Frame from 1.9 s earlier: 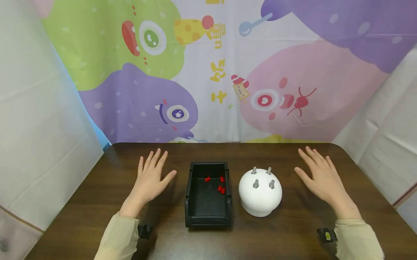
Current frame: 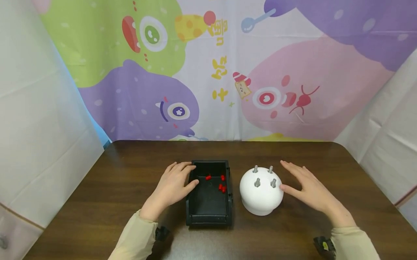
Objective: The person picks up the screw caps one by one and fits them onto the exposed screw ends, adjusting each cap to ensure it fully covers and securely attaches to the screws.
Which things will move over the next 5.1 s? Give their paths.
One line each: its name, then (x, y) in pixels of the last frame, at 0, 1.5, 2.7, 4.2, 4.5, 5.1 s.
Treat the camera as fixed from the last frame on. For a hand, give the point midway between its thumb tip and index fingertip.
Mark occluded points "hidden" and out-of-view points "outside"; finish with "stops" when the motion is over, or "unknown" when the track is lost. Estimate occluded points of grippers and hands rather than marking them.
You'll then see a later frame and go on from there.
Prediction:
left hand: (196, 172) (220, 183) (221, 188) (216, 185) stops
right hand: (275, 172) (265, 180) (266, 181) unknown

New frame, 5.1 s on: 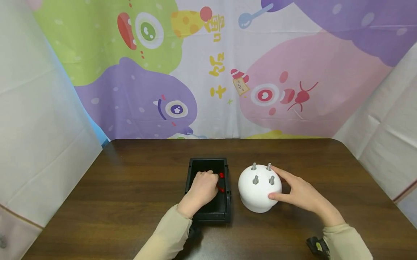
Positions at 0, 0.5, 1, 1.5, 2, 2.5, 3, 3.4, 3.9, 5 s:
small red screw cap: hidden (217, 183) (217, 180) (218, 175) (223, 171) (226, 168) (231, 166) (235, 163) (242, 162) (258, 160)
left hand: (214, 182) (214, 179) (216, 178) (216, 173) (221, 168) (223, 166) (229, 164) (233, 162) (240, 158) (255, 159)

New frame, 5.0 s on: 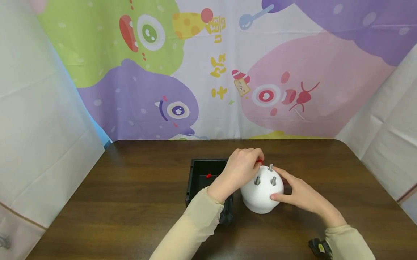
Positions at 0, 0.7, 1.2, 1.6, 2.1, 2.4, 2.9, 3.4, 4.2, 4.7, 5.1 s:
small red screw cap: (259, 161) (264, 162) (265, 163) (267, 163) (269, 163) stops
left hand: (256, 159) (258, 159) (259, 159) (261, 159) (263, 159) (265, 159) (266, 159) (269, 160) stops

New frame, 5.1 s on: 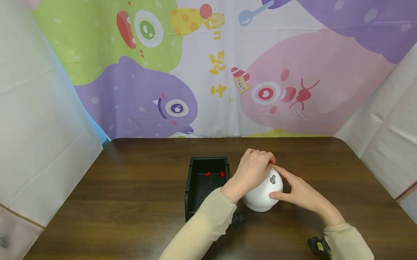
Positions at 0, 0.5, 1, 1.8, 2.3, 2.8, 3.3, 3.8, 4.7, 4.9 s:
left hand: (267, 161) (267, 161) (267, 161) (261, 161) (255, 161) (244, 162) (233, 165) (227, 167) (222, 176) (221, 177)

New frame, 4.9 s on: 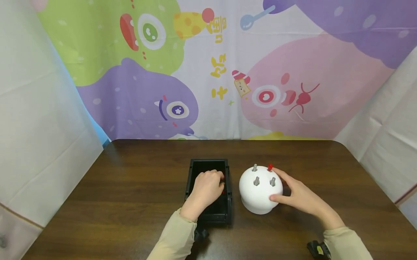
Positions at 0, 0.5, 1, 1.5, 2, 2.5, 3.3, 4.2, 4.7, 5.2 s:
left hand: (221, 178) (219, 185) (219, 187) (218, 188) (218, 188) (218, 187) (218, 184) (219, 178) (222, 175) (229, 167)

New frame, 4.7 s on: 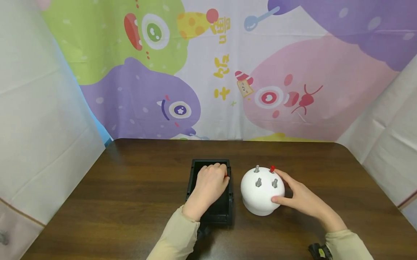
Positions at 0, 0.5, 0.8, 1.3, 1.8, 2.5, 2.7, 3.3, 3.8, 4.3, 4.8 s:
small red screw cap: (226, 174) (233, 169) (239, 166) (246, 164) (249, 164) (252, 164) (253, 164) (256, 163) stops
left hand: (224, 175) (231, 167) (236, 165) (243, 163) (246, 163) (249, 162) (249, 161) (252, 160) (254, 160) stops

